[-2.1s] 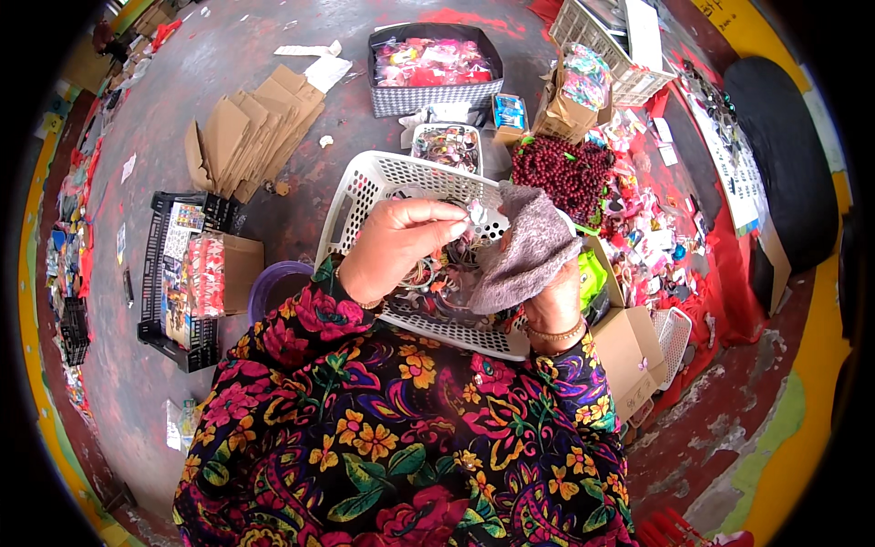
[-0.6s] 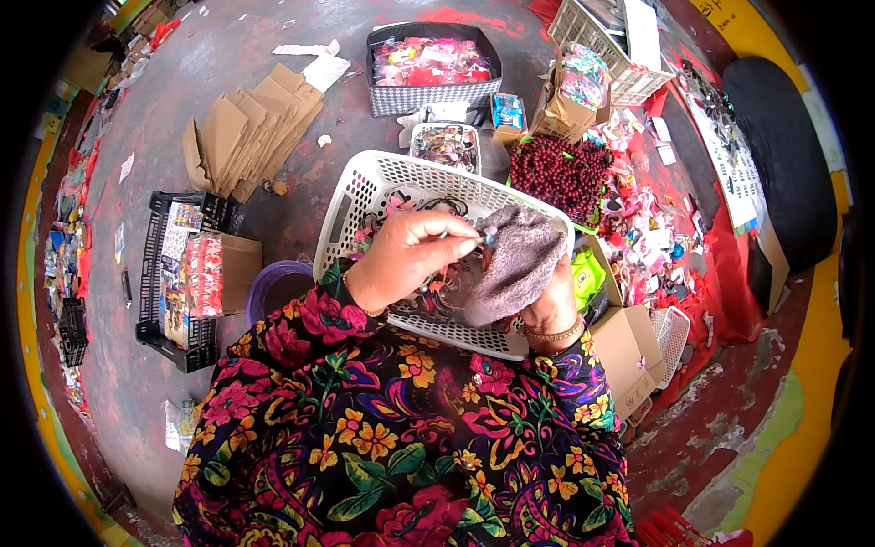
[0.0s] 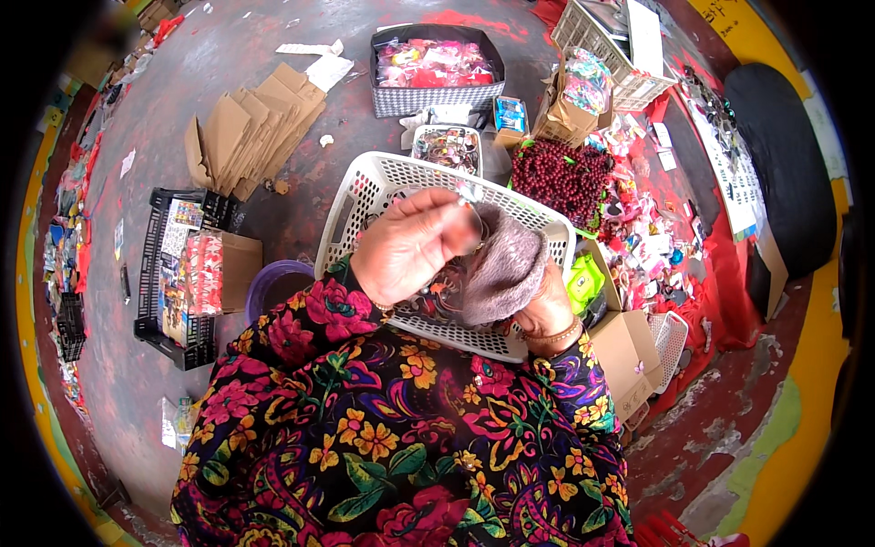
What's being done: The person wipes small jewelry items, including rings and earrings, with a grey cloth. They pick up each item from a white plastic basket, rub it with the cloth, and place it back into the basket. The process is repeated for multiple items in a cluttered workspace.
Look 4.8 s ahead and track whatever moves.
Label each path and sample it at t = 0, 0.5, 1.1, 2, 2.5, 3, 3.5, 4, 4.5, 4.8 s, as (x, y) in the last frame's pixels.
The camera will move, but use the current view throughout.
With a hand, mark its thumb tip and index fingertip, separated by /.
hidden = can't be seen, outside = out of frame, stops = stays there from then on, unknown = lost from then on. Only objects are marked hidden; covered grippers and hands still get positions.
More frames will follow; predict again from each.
grey cloth: (503, 264) (516, 260) (518, 263) (516, 255) (519, 265) (510, 261) (520, 246) (486, 253) (488, 267) (489, 270)
hair tie with silver and blue charms: (469, 205) (473, 233) (483, 240) (486, 245) (488, 248) (468, 237) (471, 228) (468, 236) (464, 245) (462, 250)
left hand: (441, 209)/(455, 201) (455, 227)/(475, 223) (466, 228)/(488, 235) (477, 254)/(501, 205) (476, 253)/(488, 224) (466, 242)/(478, 225) (449, 224)/(453, 227) (459, 250)/(462, 248) (465, 259)/(466, 263) (458, 239)/(462, 244)
right hand: (512, 260)/(497, 227) (522, 243)/(516, 215) (568, 236)/(520, 219) (507, 241)/(511, 215) (528, 241)/(521, 224) (518, 241)/(509, 221) (510, 261)/(520, 217) (485, 274)/(472, 254) (487, 265)/(483, 257) (488, 264)/(478, 258)

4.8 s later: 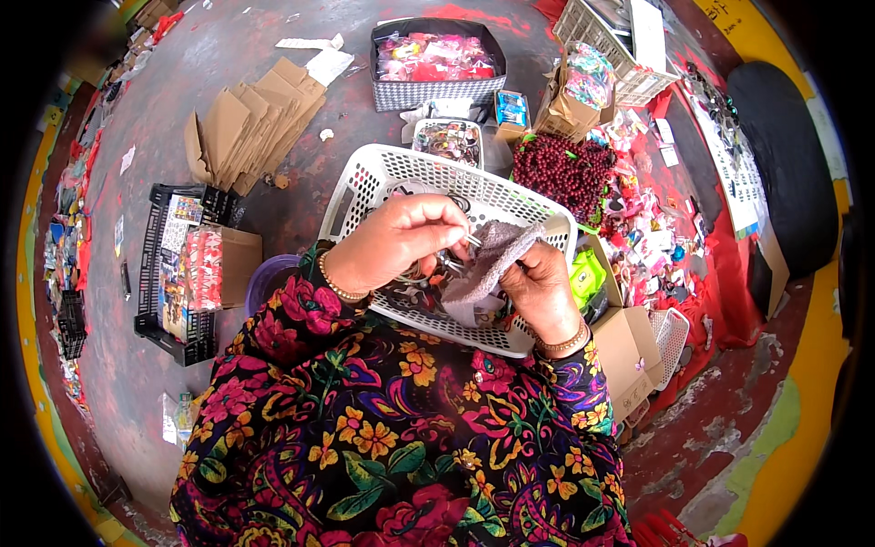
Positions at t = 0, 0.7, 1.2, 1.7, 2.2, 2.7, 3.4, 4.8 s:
grey cloth: (489, 265) (499, 269) (522, 238) (494, 257) (503, 257) (486, 267) (467, 281) (589, 278)
hair tie with silver and blue charms: (462, 245) hidden hidden (468, 226) (467, 245) (454, 231) (426, 97) hidden
left hand: (457, 234)/(462, 238) (476, 255)/(477, 267) (466, 229)/(470, 241) (460, 222)/(467, 235) (462, 224)/(470, 249) (437, 190)/(452, 205) (426, 96)/(427, 97) (390, 188)/(392, 185)
right hand: (489, 259)/(478, 253) (515, 257)/(488, 254) (509, 262)/(505, 235) (492, 255)/(481, 241) (510, 262)/(496, 248) (488, 273)/(471, 262) (471, 290)/(454, 280) (588, 282)/(561, 246)

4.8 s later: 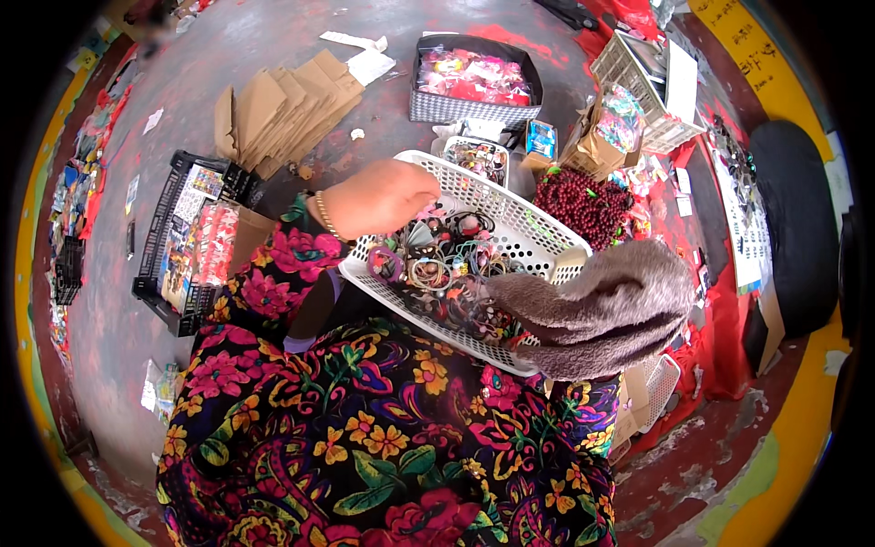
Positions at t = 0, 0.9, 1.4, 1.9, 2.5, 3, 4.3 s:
grey cloth: (602, 312) (541, 267) (505, 274) (497, 275) (500, 277) (503, 288) (523, 285)
hair tie with pink flower charms: hidden (462, 220) (460, 274) (461, 278) (460, 286) (477, 261) (518, 255)
left hand: (426, 199)/(427, 197) (452, 193)/(469, 202) (482, 255)/(481, 267) (482, 259)/(474, 272) (471, 273)/(468, 282) (464, 217)/(486, 219) (506, 255)/(517, 233)
right hand: (600, 316)/(579, 279) (586, 268)/(554, 240) (500, 272)/(498, 263) (497, 270)/(508, 277) (497, 280)/(494, 265) (506, 277)/(493, 265) (550, 254)/(535, 244)

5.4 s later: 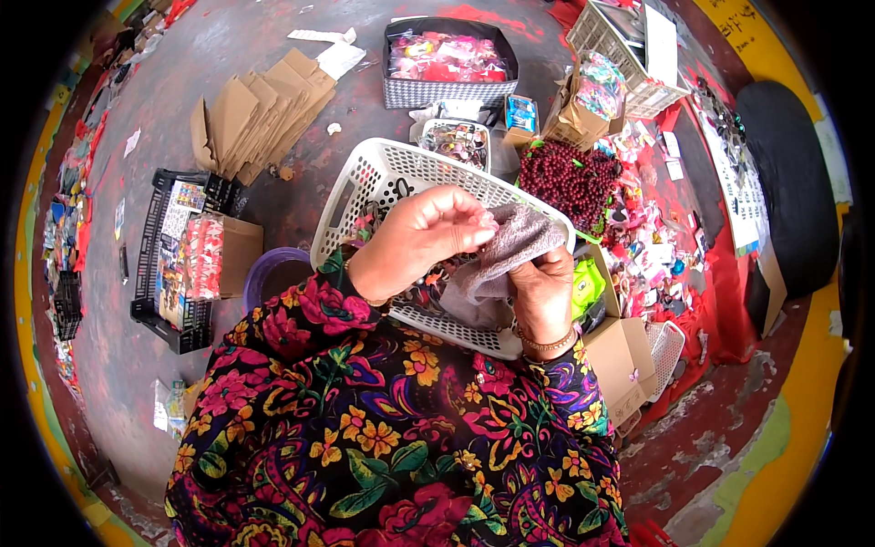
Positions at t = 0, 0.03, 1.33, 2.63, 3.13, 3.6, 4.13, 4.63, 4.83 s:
grey cloth: (506, 257) (507, 257) (511, 254) (496, 272) (497, 273) (495, 271) (506, 266) stops
hair tie with pink flower charms: (487, 224) (484, 225) (475, 227) (481, 237) (481, 239) (485, 243) (471, 235) (484, 234) (487, 237)
left hand: (482, 237)/(489, 223) (483, 242)/(491, 223) (477, 245)/(478, 212) (474, 250)/(481, 205) (475, 243)/(478, 209) (478, 254)/(491, 213) (454, 224)/(461, 192) (478, 243)/(484, 214) (482, 250)/(489, 216)
right hand: (506, 249)/(507, 229) (507, 249)/(509, 228) (514, 243)/(506, 221) (500, 258)/(487, 238) (504, 261)/(488, 238) (495, 255)/(486, 239) (528, 257)/(512, 238) (500, 261)/(494, 239) (507, 261)/(499, 236)

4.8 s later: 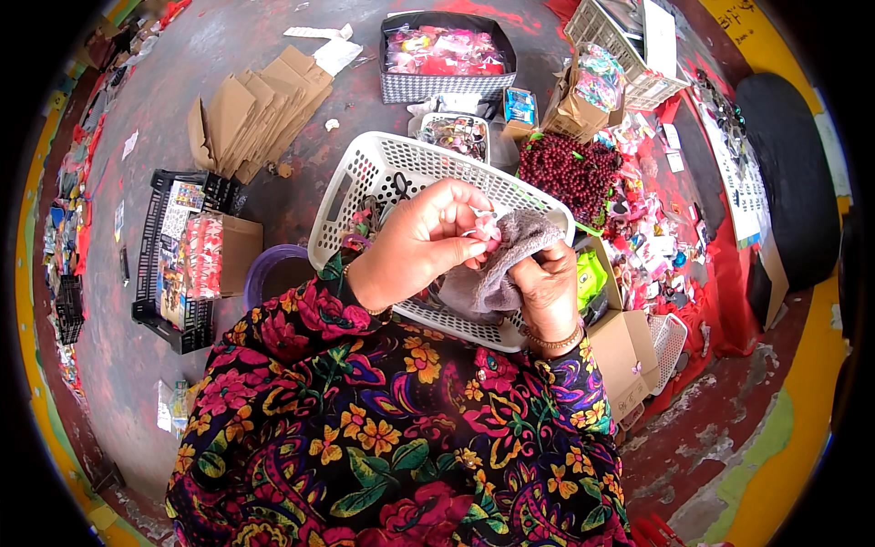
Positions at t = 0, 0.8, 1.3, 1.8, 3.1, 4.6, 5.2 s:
hair tie with pink flower charms: (485, 230) (483, 225) (475, 220) (483, 225) (494, 240) (488, 257) (479, 245)
left hand: (481, 243)/(488, 208) (479, 235)/(485, 213) (462, 213)/(471, 198) (491, 240)/(501, 209) (477, 249)/(495, 234) (481, 262)/(490, 244) (478, 255)/(487, 235)
right hand: (506, 254)/(498, 229) (500, 244)/(494, 223) (504, 249)/(505, 223) (534, 234)/(519, 216) (511, 247)/(506, 230) (498, 260)/(499, 239) (499, 250)/(494, 228)

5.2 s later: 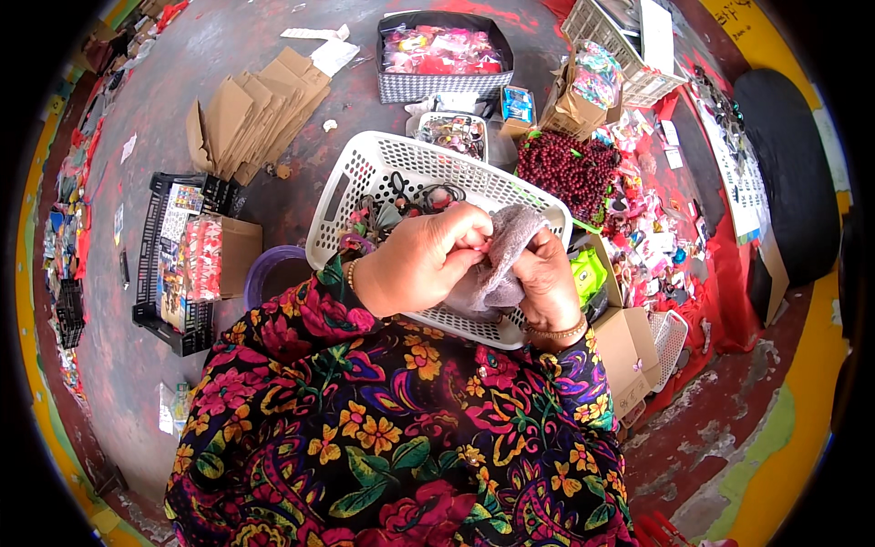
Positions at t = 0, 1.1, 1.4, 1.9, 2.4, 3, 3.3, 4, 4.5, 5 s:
hair tie with pink flower charms: (477, 242) (483, 254) (485, 259) (482, 225) (486, 257) (482, 238) (489, 246) (497, 241) (479, 257) (484, 257)
left hand: (477, 252)/(485, 231) (476, 261)/(484, 248) (476, 262)/(488, 251) (463, 231)/(473, 218) (484, 268)/(489, 254) (476, 255)/(483, 233) (484, 259)/(489, 224) (485, 255)/(499, 237) (472, 260)/(488, 246) (472, 254)/(489, 243)
right hand: (497, 246)/(493, 224) (494, 259)/(498, 235) (502, 246)/(505, 228) (526, 240)/(514, 215) (518, 241)/(506, 232) (498, 252)/(494, 232) (531, 232)/(515, 221) (524, 236)/(507, 226) (501, 260)/(496, 244) (501, 265)/(499, 249)

